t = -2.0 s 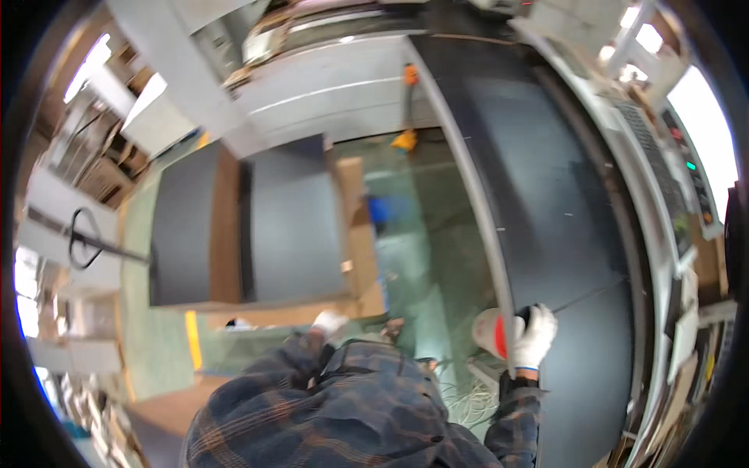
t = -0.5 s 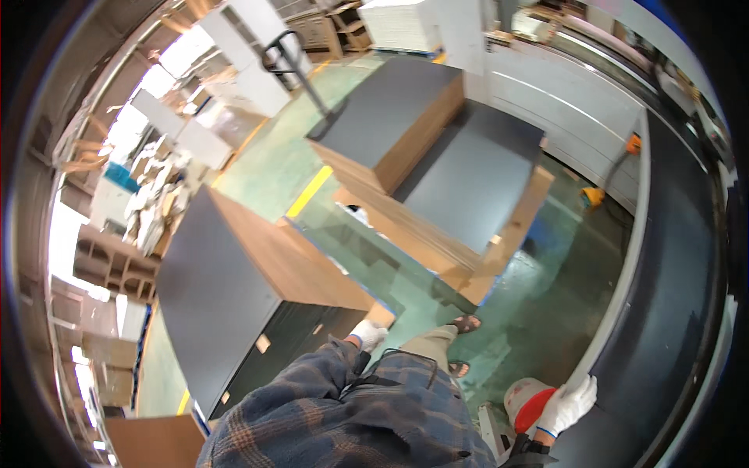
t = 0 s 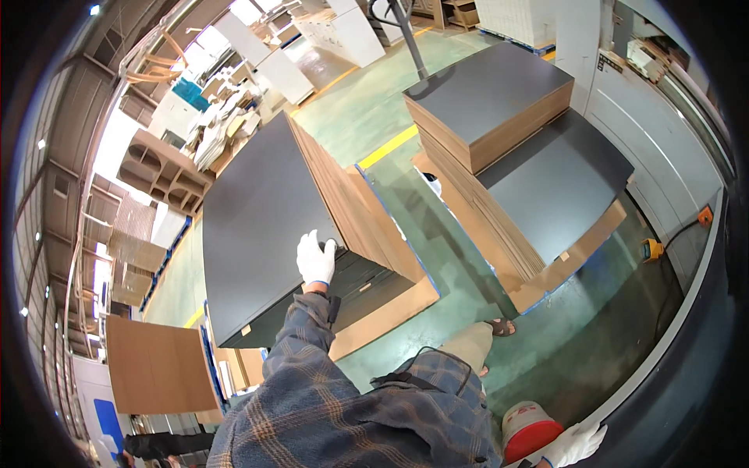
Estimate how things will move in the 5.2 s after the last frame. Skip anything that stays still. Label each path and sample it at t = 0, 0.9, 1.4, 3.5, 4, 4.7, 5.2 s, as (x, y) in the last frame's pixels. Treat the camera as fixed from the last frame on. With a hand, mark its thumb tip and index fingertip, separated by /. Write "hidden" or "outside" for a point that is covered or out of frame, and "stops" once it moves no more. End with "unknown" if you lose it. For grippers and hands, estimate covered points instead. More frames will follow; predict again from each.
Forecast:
left hand: (330, 240)/(313, 231) (319, 248)/(311, 238) (313, 248)/(300, 235) (336, 233)/(318, 210) (339, 223)/(319, 209) (301, 234)/(295, 231) (296, 260)/(279, 251)

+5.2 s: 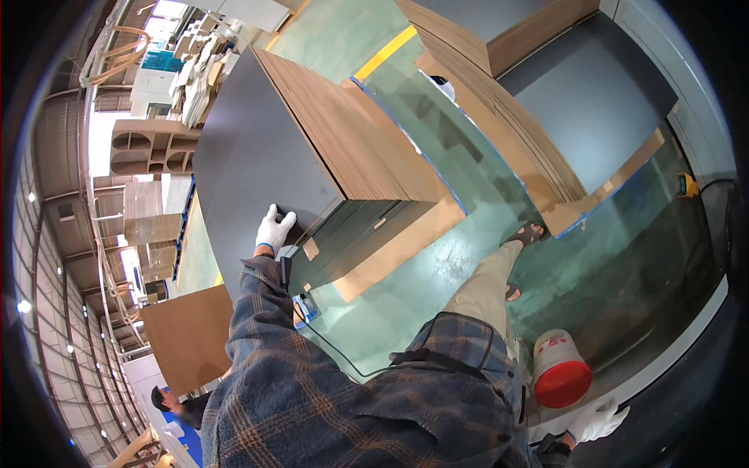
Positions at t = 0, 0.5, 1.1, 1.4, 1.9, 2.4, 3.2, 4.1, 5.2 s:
left hand: (293, 214)/(273, 205) (293, 213)/(278, 205) (292, 212)/(274, 202) (300, 213)/(277, 203) (309, 224)/(288, 204) (305, 224)/(288, 206) (484, 313)/(492, 293) (618, 272)/(613, 265) (537, 165)/(537, 156)
right hand: (612, 406)/(619, 404) (609, 407)/(615, 407) (609, 405)/(614, 404) (618, 398)/(626, 397) (506, 365)/(515, 358) (473, 367)/(481, 363) (519, 361)/(523, 354) (583, 405)/(587, 404) (500, 439)/(497, 458)

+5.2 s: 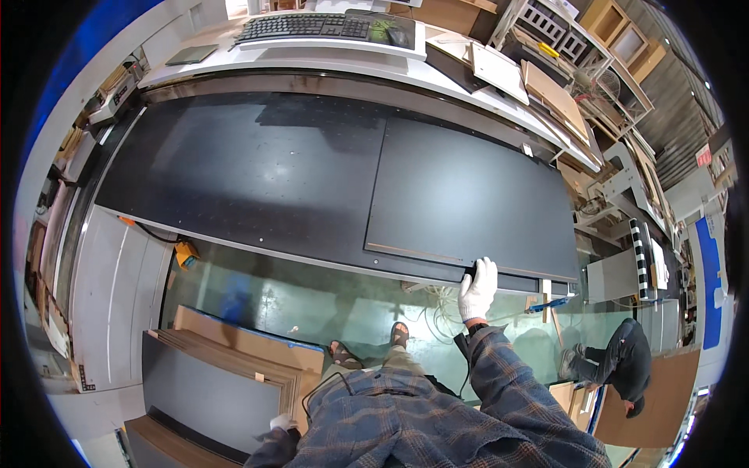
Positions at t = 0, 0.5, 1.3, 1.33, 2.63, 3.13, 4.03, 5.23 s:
left hand: (298, 424)/(292, 425) (294, 386)/(298, 386) (295, 407)/(295, 410) (294, 405)/(294, 408) (322, 299)/(317, 301) (411, 236)/(410, 244) (436, 240)/(451, 190) (437, 238)/(442, 233)
right hand: (470, 277)/(483, 261) (470, 272)/(481, 256) (468, 275)/(480, 259) (468, 275)/(480, 260) (458, 273)/(472, 260) (460, 271)/(472, 261) (458, 274)/(474, 261) (453, 271)/(470, 258)

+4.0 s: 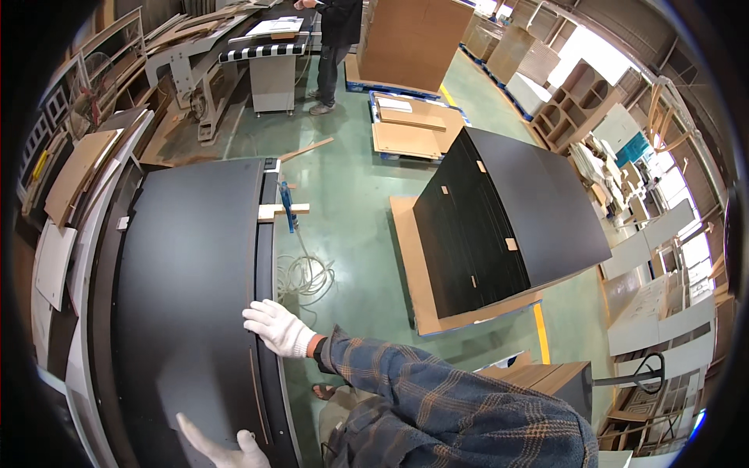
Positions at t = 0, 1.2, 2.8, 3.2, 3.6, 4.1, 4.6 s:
left hand: (246, 424)/(188, 413) (238, 397)/(229, 390) (265, 427)/(238, 437) stops
right hand: (263, 338)/(246, 326) (261, 346)/(243, 332) (237, 341)/(228, 335) (237, 342)/(227, 335) (237, 339)/(229, 334) (236, 341)/(228, 335) (242, 336)/(231, 330)

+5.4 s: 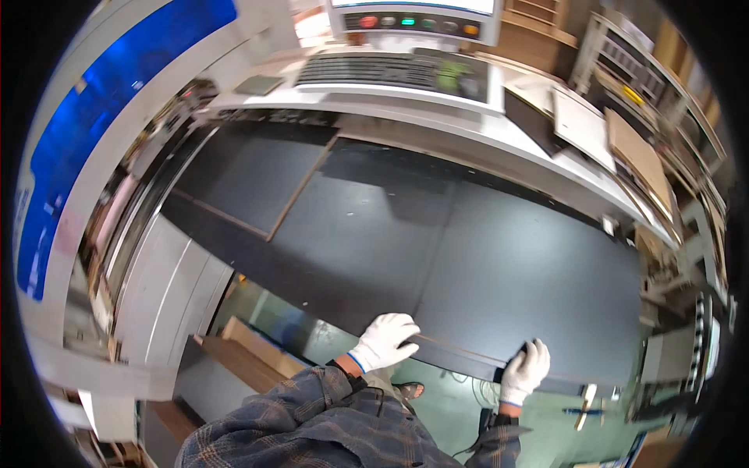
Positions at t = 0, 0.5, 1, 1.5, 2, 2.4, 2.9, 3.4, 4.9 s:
dark grey laminated panel: (253, 175) (253, 175) (229, 171) (244, 202) (282, 219) (367, 246) (335, 215) stops
dark grey laminated panel: (211, 384) (211, 384) (211, 384) (211, 384) (211, 384) (211, 384) (211, 384) (211, 384) (214, 402)
left hand: (416, 349)/(417, 331) (260, 276)/(256, 272) (235, 289)/(240, 289) (222, 278)/(233, 274) (252, 280)/(271, 282) (298, 296)/(312, 309) (351, 328)/(347, 340) (246, 391)/(255, 396) (303, 409)/(319, 410)
right hand: (525, 355)/(532, 346) (318, 285)/(320, 269) (263, 234)/(260, 211) (248, 298)/(255, 287) (366, 277)/(370, 284) (547, 321)/(547, 333) (550, 306)/(558, 299) (262, 330)/(257, 321) (236, 361)/(242, 362)

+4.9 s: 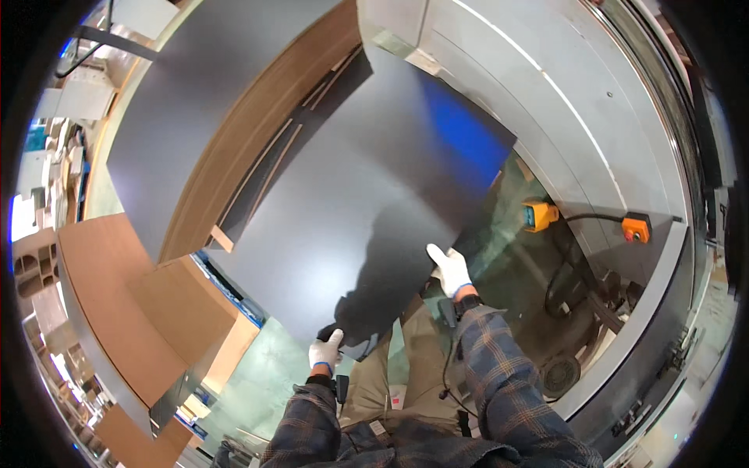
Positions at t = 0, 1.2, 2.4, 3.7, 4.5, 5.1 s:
dark grey laminated panel: (357, 205) (514, 358) (667, 339) (679, 372) (692, 358) (678, 364)
left hand: (339, 332)/(336, 345) (258, 344)/(279, 326) (520, 414)/(509, 410) (626, 356)/(647, 341) (644, 334)/(663, 325) (647, 322)/(663, 313)
right hand: (432, 245)/(428, 246) (492, 380)/(501, 352) (639, 389)/(642, 381) (588, 415)/(596, 418) (603, 403)/(612, 406) (593, 382)/(604, 393)

